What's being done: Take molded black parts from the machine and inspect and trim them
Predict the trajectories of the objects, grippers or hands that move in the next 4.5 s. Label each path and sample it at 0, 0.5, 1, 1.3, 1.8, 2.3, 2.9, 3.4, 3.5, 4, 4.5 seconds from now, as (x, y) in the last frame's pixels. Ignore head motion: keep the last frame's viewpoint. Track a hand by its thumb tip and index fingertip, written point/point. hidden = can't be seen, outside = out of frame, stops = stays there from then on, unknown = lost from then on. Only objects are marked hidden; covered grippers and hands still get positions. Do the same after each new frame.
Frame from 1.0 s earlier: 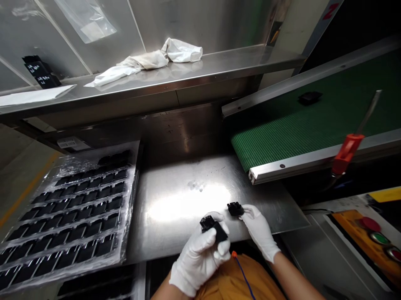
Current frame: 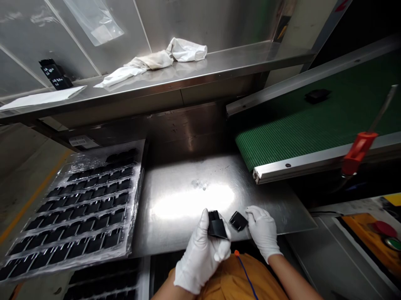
black molded plastic part: (217, 225) (214, 221) (222, 221) (225, 220) (216, 220) (218, 226) (215, 225) (219, 231) (218, 230) (214, 224) (228, 233)
black molded plastic part: (239, 221) (237, 228) (260, 211) hidden hidden hidden hidden hidden (214, 193) (222, 199) (233, 207)
left hand: (206, 206)/(225, 230) (203, 202)/(220, 221) (210, 199)/(228, 225) (215, 203)/(232, 228) (221, 206)/(224, 220) (228, 214)/(225, 235) (228, 216)/(221, 239) (218, 204)/(223, 251) (218, 204)/(224, 245) (220, 206)/(226, 225) (212, 207)/(230, 250)
right hand: (251, 214)/(245, 212) (229, 233)/(224, 215) (245, 208)/(238, 200) (224, 221)/(232, 203) (236, 215)/(237, 203) (219, 229)/(229, 208) (218, 221)/(226, 203) (222, 216)/(229, 201) (226, 213)/(230, 199) (235, 211)/(234, 199) (239, 215)/(235, 202)

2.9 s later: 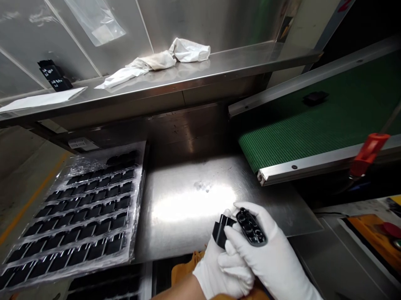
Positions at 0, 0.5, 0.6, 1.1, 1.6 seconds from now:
black molded plastic part: (223, 231) (228, 237) (228, 236) (223, 230) (238, 239)
black molded plastic part: hidden hidden hidden (254, 214) (266, 222)
left hand: (236, 220)/(230, 245) (226, 209)/(234, 259) (226, 208)/(235, 252) (229, 210)/(236, 231) (220, 211)/(241, 258)
right hand: (227, 226)/(234, 207) (232, 222)/(237, 205) (237, 218)/(238, 203) (246, 217)/(243, 202) (249, 220)/(243, 206)

